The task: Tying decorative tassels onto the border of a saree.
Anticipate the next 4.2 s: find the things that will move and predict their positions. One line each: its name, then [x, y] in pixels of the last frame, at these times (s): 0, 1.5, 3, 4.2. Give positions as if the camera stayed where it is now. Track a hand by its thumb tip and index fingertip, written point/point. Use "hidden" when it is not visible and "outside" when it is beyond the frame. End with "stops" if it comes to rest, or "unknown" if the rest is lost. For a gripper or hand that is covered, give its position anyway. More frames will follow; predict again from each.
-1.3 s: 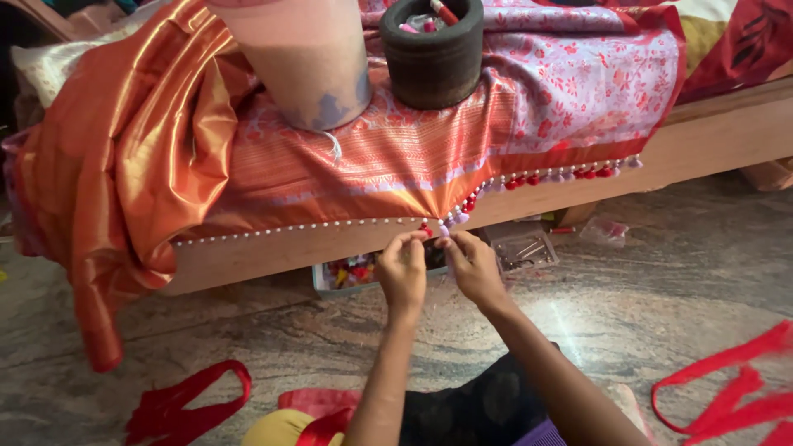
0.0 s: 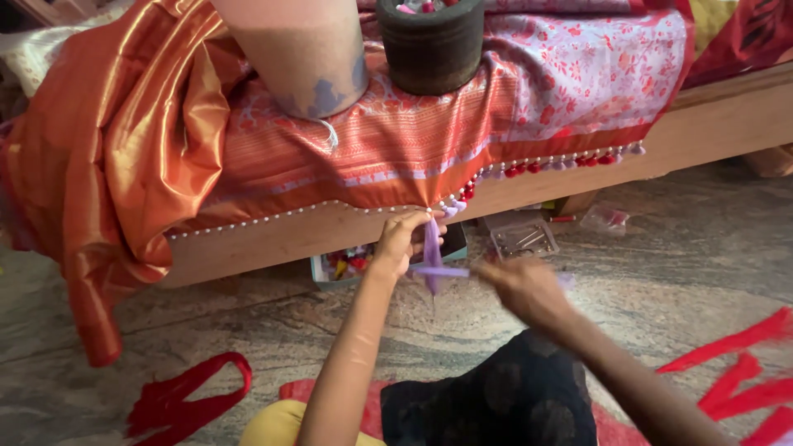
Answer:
purple plastic comb: [486, 275] [516, 255] [545, 423] [545, 423]
lavender silk thread bundle: [432, 256] [441, 256] [442, 277] [451, 218]
left hand: [425, 213]/[438, 214] [435, 222]/[445, 222] [441, 244]/[445, 246] [444, 217]/[447, 212]
right hand: [492, 285]/[468, 270] [497, 239]/[482, 240] [439, 221]/[429, 227] [449, 227]/[436, 224]

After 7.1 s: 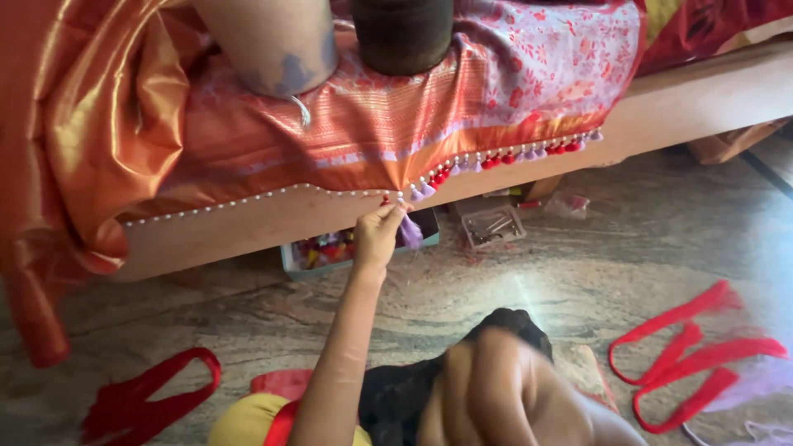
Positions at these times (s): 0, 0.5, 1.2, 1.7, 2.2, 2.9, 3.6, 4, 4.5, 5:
lavender silk thread bundle: [410, 232] [405, 249] [405, 249] [406, 240] [401, 225] [407, 261] [409, 254] [411, 250] [415, 258] [411, 243]
left hand: [401, 204]/[407, 206] [400, 208]/[405, 210] [403, 213]/[407, 212] [406, 222]/[414, 231] [400, 220]/[405, 224] [397, 225]/[400, 222] [398, 225]/[398, 222] [401, 225]/[400, 220] [407, 224]/[412, 220] [407, 222]/[414, 221]
right hand: outside [597, 355]/[562, 342] [438, 243]/[441, 243] [415, 217]/[413, 215] [385, 188]/[380, 189] [407, 229]/[401, 218] [393, 211]/[393, 209] [411, 227]/[410, 221] [417, 227]/[425, 217] [414, 227]/[409, 215]

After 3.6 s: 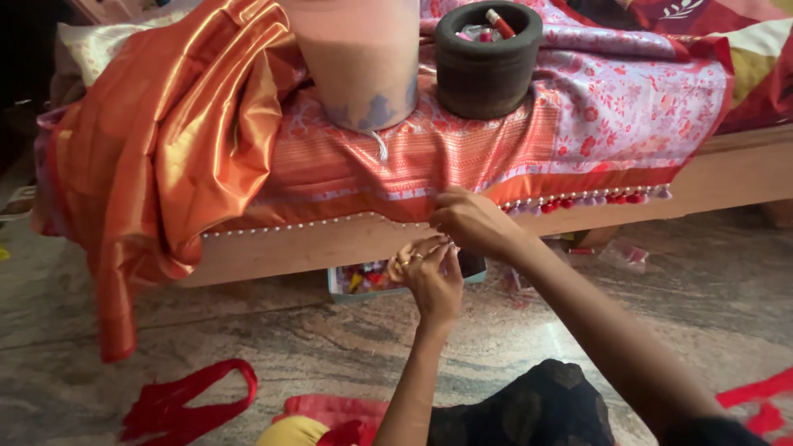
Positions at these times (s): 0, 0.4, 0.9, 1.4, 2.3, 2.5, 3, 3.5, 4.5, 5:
lavender silk thread bundle: [458, 275] [459, 271] [463, 279] [460, 265] [460, 269] [468, 275] [464, 260] [470, 267] [466, 274] [475, 272]
left hand: [451, 246]/[451, 243] [451, 245]/[450, 241] [458, 245]/[463, 242] [458, 243]/[465, 244] [456, 246]/[459, 244] [457, 242]/[462, 241] [461, 240]/[460, 245] [468, 240]/[467, 242] [472, 238]/[470, 231] [469, 239]/[464, 234]
right hand: [447, 232]/[447, 230] [464, 249]/[463, 243] [468, 249]/[477, 241] [465, 249]/[461, 237] [474, 244]/[468, 235] [473, 248]/[469, 239] [485, 240]/[482, 232] [478, 237]/[469, 238] [481, 236]/[482, 231] [476, 243]/[474, 229]

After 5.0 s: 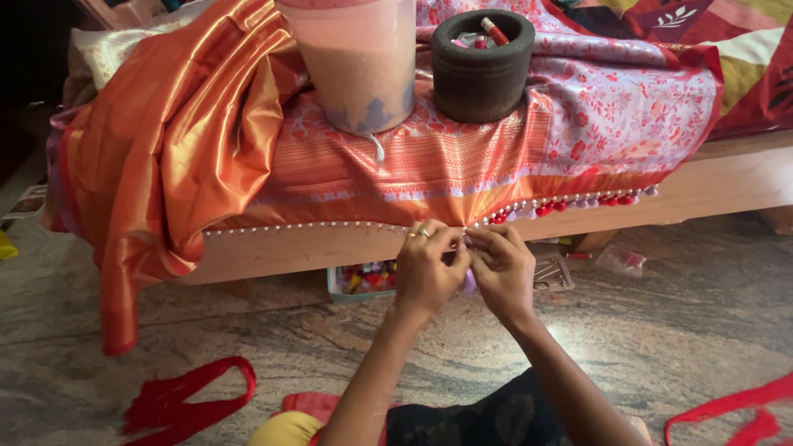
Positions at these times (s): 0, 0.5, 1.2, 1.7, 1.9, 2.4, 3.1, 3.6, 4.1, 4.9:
lavender silk thread bundle: [468, 275] [471, 271] [474, 272] [469, 271] [469, 273] [466, 269] [475, 272] [460, 252] [463, 263] [475, 268]
right hand: [471, 247]/[469, 233] [479, 244]/[478, 245] [476, 242]/[477, 231] [474, 246]/[478, 234] [466, 247]/[473, 238] [481, 244]/[480, 242] [478, 238]/[479, 229] [475, 235]/[474, 230] [477, 237]/[476, 235] [484, 232]/[483, 231]

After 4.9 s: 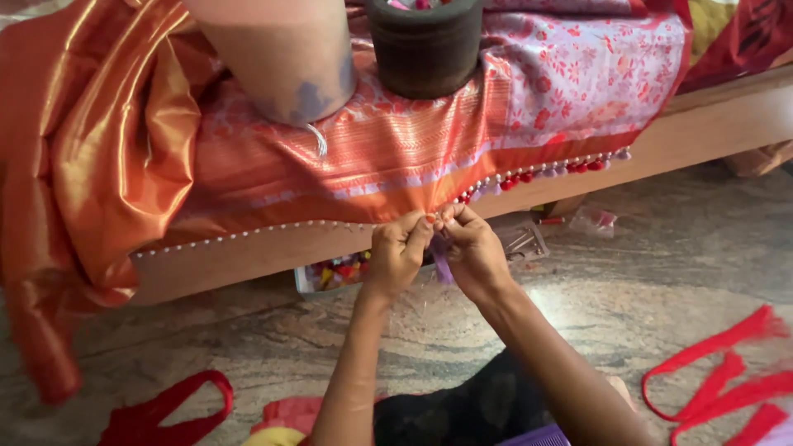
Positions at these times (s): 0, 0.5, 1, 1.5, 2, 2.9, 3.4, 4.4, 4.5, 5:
black-handled scissors: hidden hidden hidden outside [498, 301] [497, 299] [495, 297] [529, 293] [528, 287] [527, 265]
lavender silk thread bundle: [441, 258] [430, 250] [445, 258] [427, 244] [432, 264] [435, 267] [431, 267] [427, 265] [422, 264] [432, 296]
left hand: [429, 218]/[430, 239] [431, 235]/[412, 216] [420, 233]/[417, 234] [399, 222]/[401, 223] [402, 232]/[405, 231] [409, 234]/[414, 235] [409, 236]/[412, 238] [412, 229]/[422, 226] [417, 233]/[427, 232] [428, 248]/[440, 249]
right hand: [448, 218]/[446, 218] [509, 430]/[500, 428] outside outside [522, 328]/[538, 348] [521, 323]/[540, 344] [513, 325]/[532, 342] [543, 322]/[557, 332] [543, 322]/[564, 329] [554, 322]/[565, 281]

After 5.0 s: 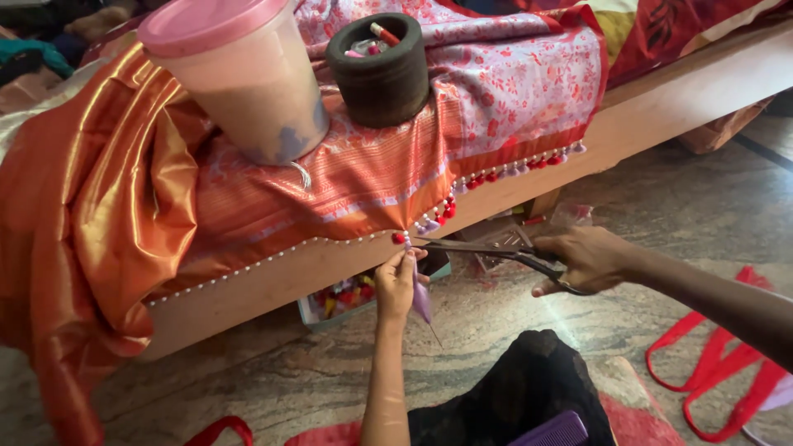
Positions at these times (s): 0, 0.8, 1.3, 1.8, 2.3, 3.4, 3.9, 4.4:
black-handled scissors: [502, 251] [473, 250] [471, 254] hidden hidden hidden hidden hidden
lavender silk thread bundle: [420, 295] [420, 285] [418, 295] [414, 280] [463, 300] [550, 350] stops
left hand: [410, 253]/[422, 252] [412, 254]/[423, 254] [411, 256]/[423, 257] [401, 258]/[410, 253] [424, 269]/[433, 264] [412, 222]/[412, 217] [431, 221]/[432, 217] [435, 228]/[432, 223]
right hand: [534, 298]/[539, 261] [497, 292]/[500, 258] [500, 289]/[509, 265] [578, 436]/[583, 421] [499, 333]/[502, 338] unknown

